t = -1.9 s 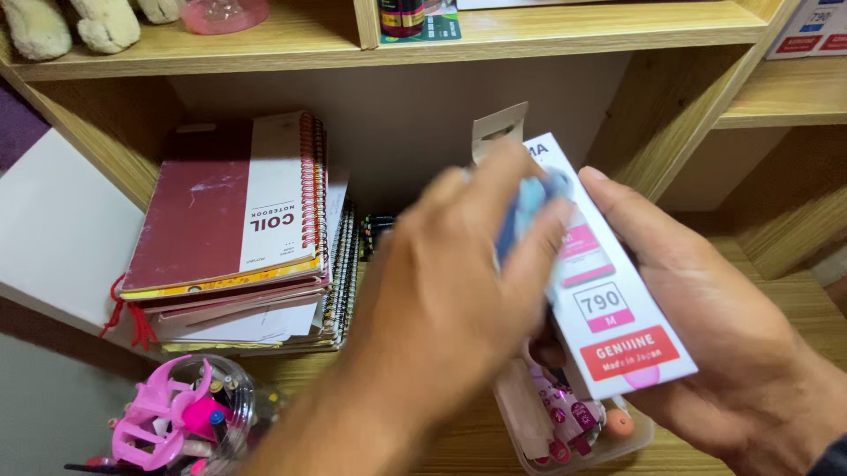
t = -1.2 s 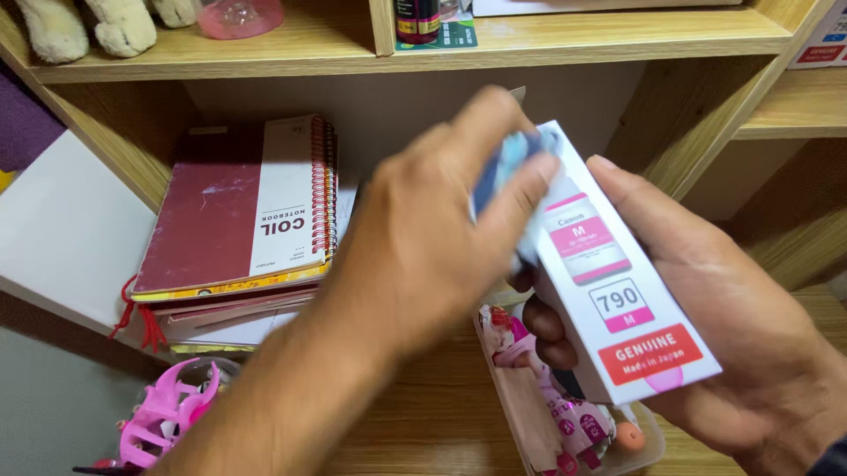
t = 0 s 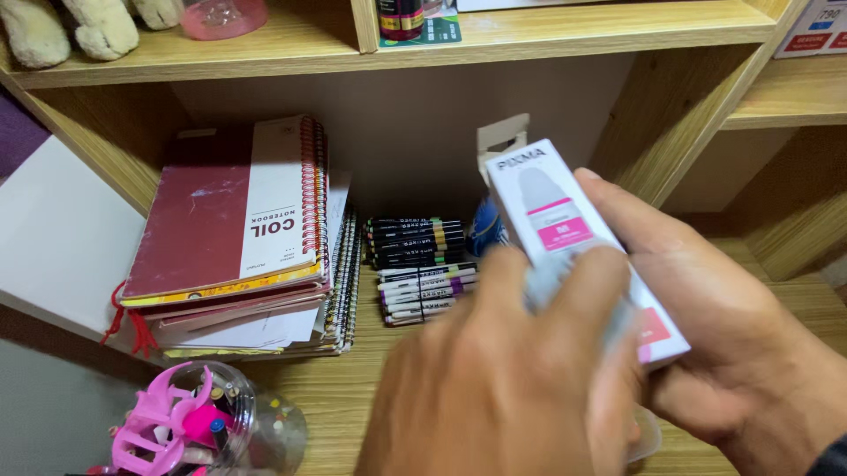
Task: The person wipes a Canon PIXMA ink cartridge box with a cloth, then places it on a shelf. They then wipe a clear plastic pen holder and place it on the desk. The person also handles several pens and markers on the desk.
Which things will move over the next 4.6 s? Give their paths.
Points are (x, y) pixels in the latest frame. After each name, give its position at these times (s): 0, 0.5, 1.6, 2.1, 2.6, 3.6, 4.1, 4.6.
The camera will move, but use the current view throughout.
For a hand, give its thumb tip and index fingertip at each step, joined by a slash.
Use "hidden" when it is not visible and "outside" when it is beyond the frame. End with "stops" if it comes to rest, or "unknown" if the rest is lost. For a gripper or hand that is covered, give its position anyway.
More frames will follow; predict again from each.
white Canon PIXMA ink box: (576, 246) (580, 272) (585, 238) (583, 262) (588, 265) (574, 258) (569, 243) (575, 271)
blue striped cloth: (562, 291) (483, 160) (577, 264) (529, 145) (535, 135) (469, 105) (568, 264) (486, 142)
left hand: (641, 346)/(616, 259) (512, 145)/(477, 136) (648, 341)/(628, 267) (542, 163)/(517, 135) (561, 157)/(539, 110) (497, 77)/(465, 82) (581, 299)/(564, 232) (508, 137)/(483, 123)
right hand: (584, 180)/(523, 223) (580, 176)/(498, 239) (595, 170)/(529, 211) (591, 176)/(518, 220) (587, 184)/(508, 200) (573, 143)/(499, 217) (578, 194)/(520, 221) (578, 172)/(515, 220)

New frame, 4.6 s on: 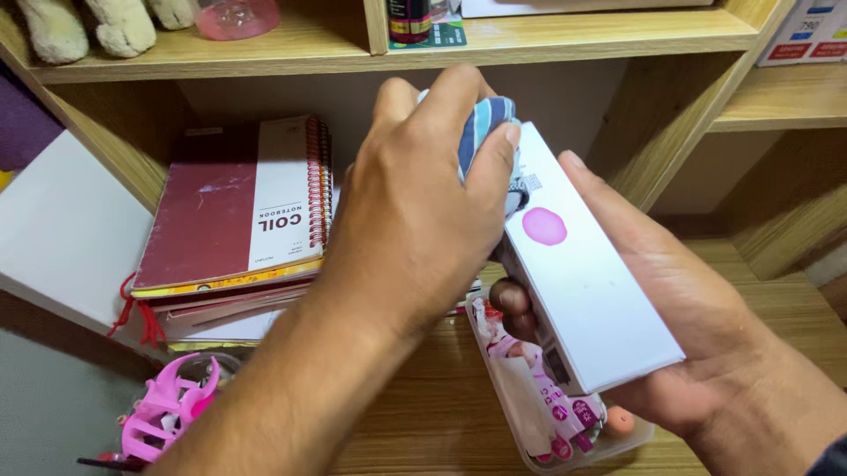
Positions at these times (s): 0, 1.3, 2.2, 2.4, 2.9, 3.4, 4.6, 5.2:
white Canon PIXMA ink box: (572, 262) (641, 177) (646, 175) (612, 186) (602, 218) (601, 203) (528, 288) (537, 291)
blue striped cloth: (487, 139) (503, 163) (584, 157) (666, 293) (502, 115) (597, 260) (461, 171) (482, 189)
left hand: (509, 133)/(484, 121) (618, 138)/(539, 140) (649, 196)/(581, 105) (675, 344)/(663, 239) (528, 122)/(498, 92) (623, 281)/(611, 225) (481, 177)/(462, 158) (508, 190)/(490, 168)
right hand: (574, 167)/(514, 214) (676, 66)/(545, 98) (661, 90)/(563, 118) (636, 100)/(556, 145) (611, 119)/(528, 132) (623, 130)/(546, 165) (528, 202)/(479, 244) (540, 208)/(489, 248)

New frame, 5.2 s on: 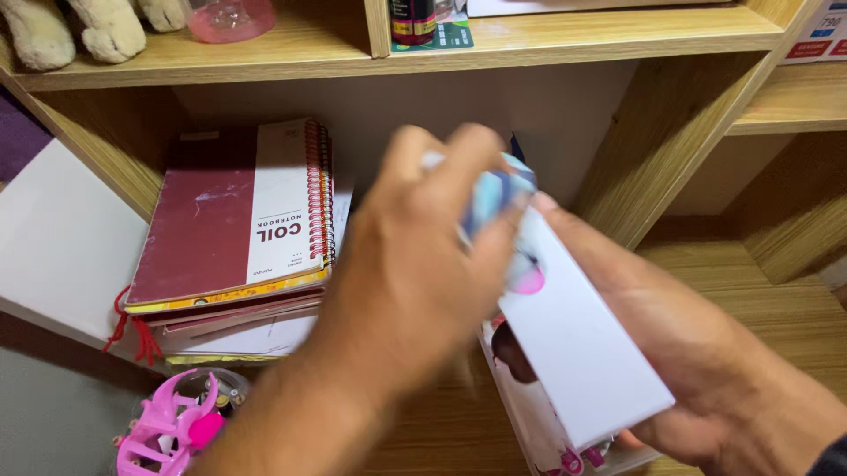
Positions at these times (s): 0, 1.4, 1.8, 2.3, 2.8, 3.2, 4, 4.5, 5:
white Canon PIXMA ink box: (549, 304) (588, 290) (591, 288) (568, 284) (595, 242) (578, 247) (582, 266) (579, 254) (588, 267)
blue striped cloth: (492, 198) (590, 271) (517, 196) (515, 183) (616, 317) (504, 182) (520, 137) (570, 282) (575, 251)
left hand: (520, 201)/(501, 176) (610, 298)/(599, 219) (552, 188)/(517, 163) (530, 186)/(497, 158) (624, 327)/(580, 276) (523, 170)/(491, 164) (542, 130)/(510, 105) (588, 309)/(558, 236) (603, 308)/(590, 208)
right hand: (552, 216)/(498, 257) (600, 223)/(542, 226) (590, 192)/(526, 227) (577, 199)/(514, 229) (604, 190)/(536, 226) (599, 173)/(526, 203) (595, 158)/(507, 218) (591, 178)/(536, 211) (593, 189)/(531, 226)

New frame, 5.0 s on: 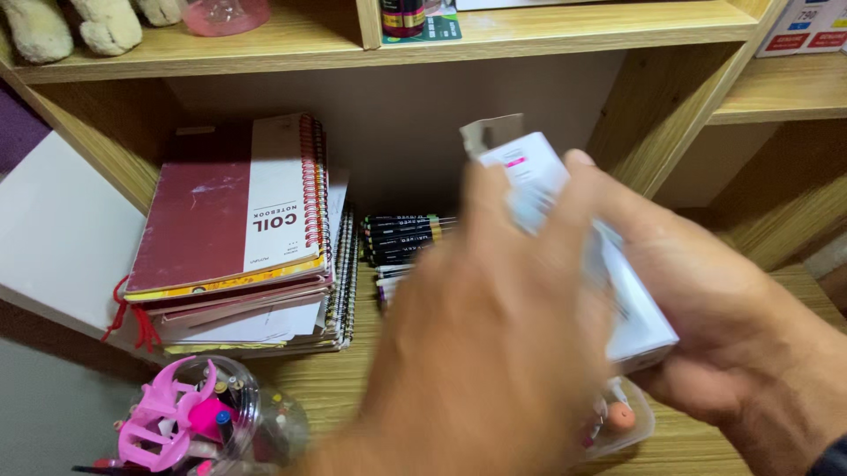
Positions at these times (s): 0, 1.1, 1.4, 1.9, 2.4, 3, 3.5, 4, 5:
white Canon PIXMA ink box: (577, 249) (556, 284) (573, 259) (558, 269) (583, 241) (600, 237) (597, 250) (621, 237) (619, 223)
blue striped cloth: (562, 231) (491, 178) (548, 194) (494, 150) (642, 288) (668, 289) (532, 131) (571, 172) (554, 126)
left hand: (590, 285)/(577, 189) (519, 181)/(497, 150) (559, 220)/(547, 153) (517, 147)/(498, 124) (648, 335)/(656, 222) (667, 316)/(680, 201) (557, 125)/(528, 100) (582, 190)/(559, 143) (585, 121)/(540, 96)
right hand: (580, 172)/(521, 211) (555, 184)/(490, 265) (570, 166)/(509, 226) (564, 178)/(502, 243) (597, 162)/(538, 222) (611, 161)/(551, 201) (615, 153)/(532, 185) (629, 137)/(550, 169) (626, 127)/(544, 154)

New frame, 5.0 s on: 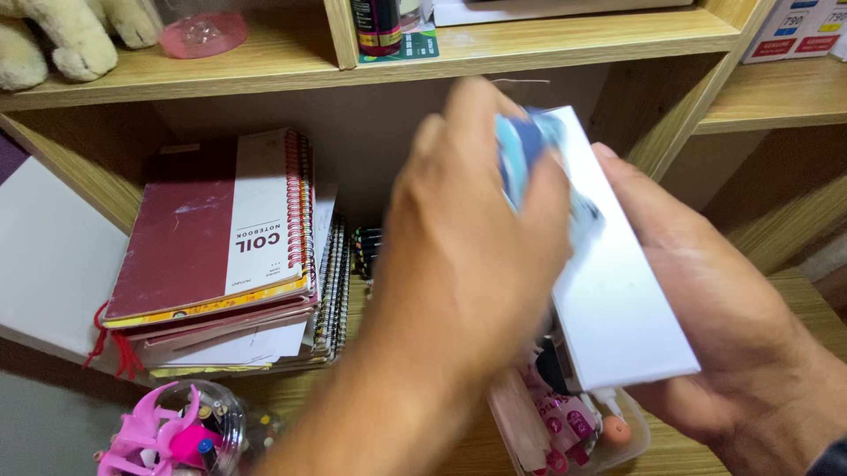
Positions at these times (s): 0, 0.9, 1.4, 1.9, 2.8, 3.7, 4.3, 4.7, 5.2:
white Canon PIXMA ink box: (596, 251) (583, 214) (574, 262) (563, 229) (497, 271) (480, 290) (577, 272) (619, 271) (571, 237)
blue striped cloth: (527, 156) (589, 269) (503, 139) (576, 252) (427, 202) (422, 168) (623, 340) (573, 232) (592, 290)
left hand: (556, 153)/(512, 126) (617, 283)/(567, 219) (527, 135)/(490, 109) (597, 283)/(556, 193) (429, 191)/(418, 189) (434, 158)/(418, 141) (649, 338)/(607, 261) (597, 225)/(561, 201) (614, 291)/(582, 247)
right hand: (600, 155)/(520, 182) (592, 137)/(508, 161) (584, 169)/(501, 198) (568, 159)/(511, 206) (499, 187)/(448, 229) (485, 200)/(432, 229) (584, 195)/(524, 250) (618, 180)/(557, 238) (577, 168)/(523, 223)

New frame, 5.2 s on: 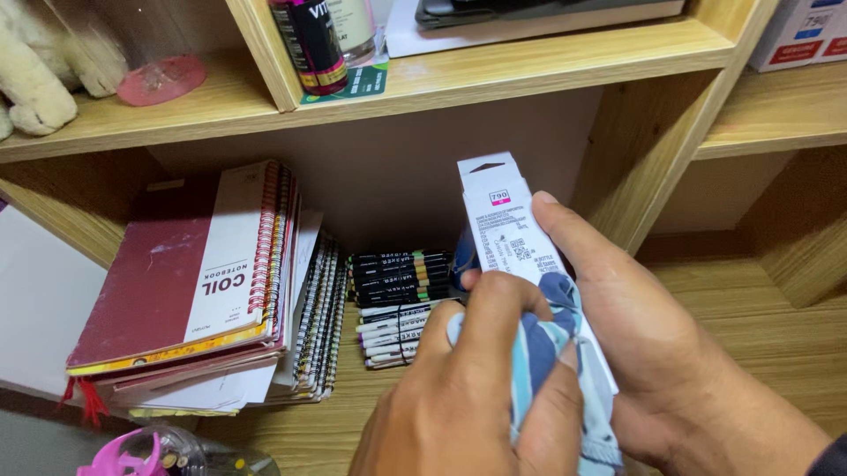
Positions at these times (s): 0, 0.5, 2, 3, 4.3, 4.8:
white Canon PIXMA ink box: (532, 284) (515, 306) (518, 289) (560, 291) (488, 332) (435, 427)
blue striped cloth: (545, 354) (467, 228) (493, 274) (556, 302) (474, 323) (360, 264)
left hand: (569, 359)/(538, 301) (486, 227)/(457, 208) (515, 281)/(485, 229) (562, 324)/(538, 266) (484, 346)/(453, 276) (368, 265)/(354, 237)
right hand: (539, 206)/(478, 268) (520, 218)/(455, 255) (525, 209)/(458, 262) (562, 190)/(487, 248) (499, 240)/(429, 291) (431, 287)/(367, 342)

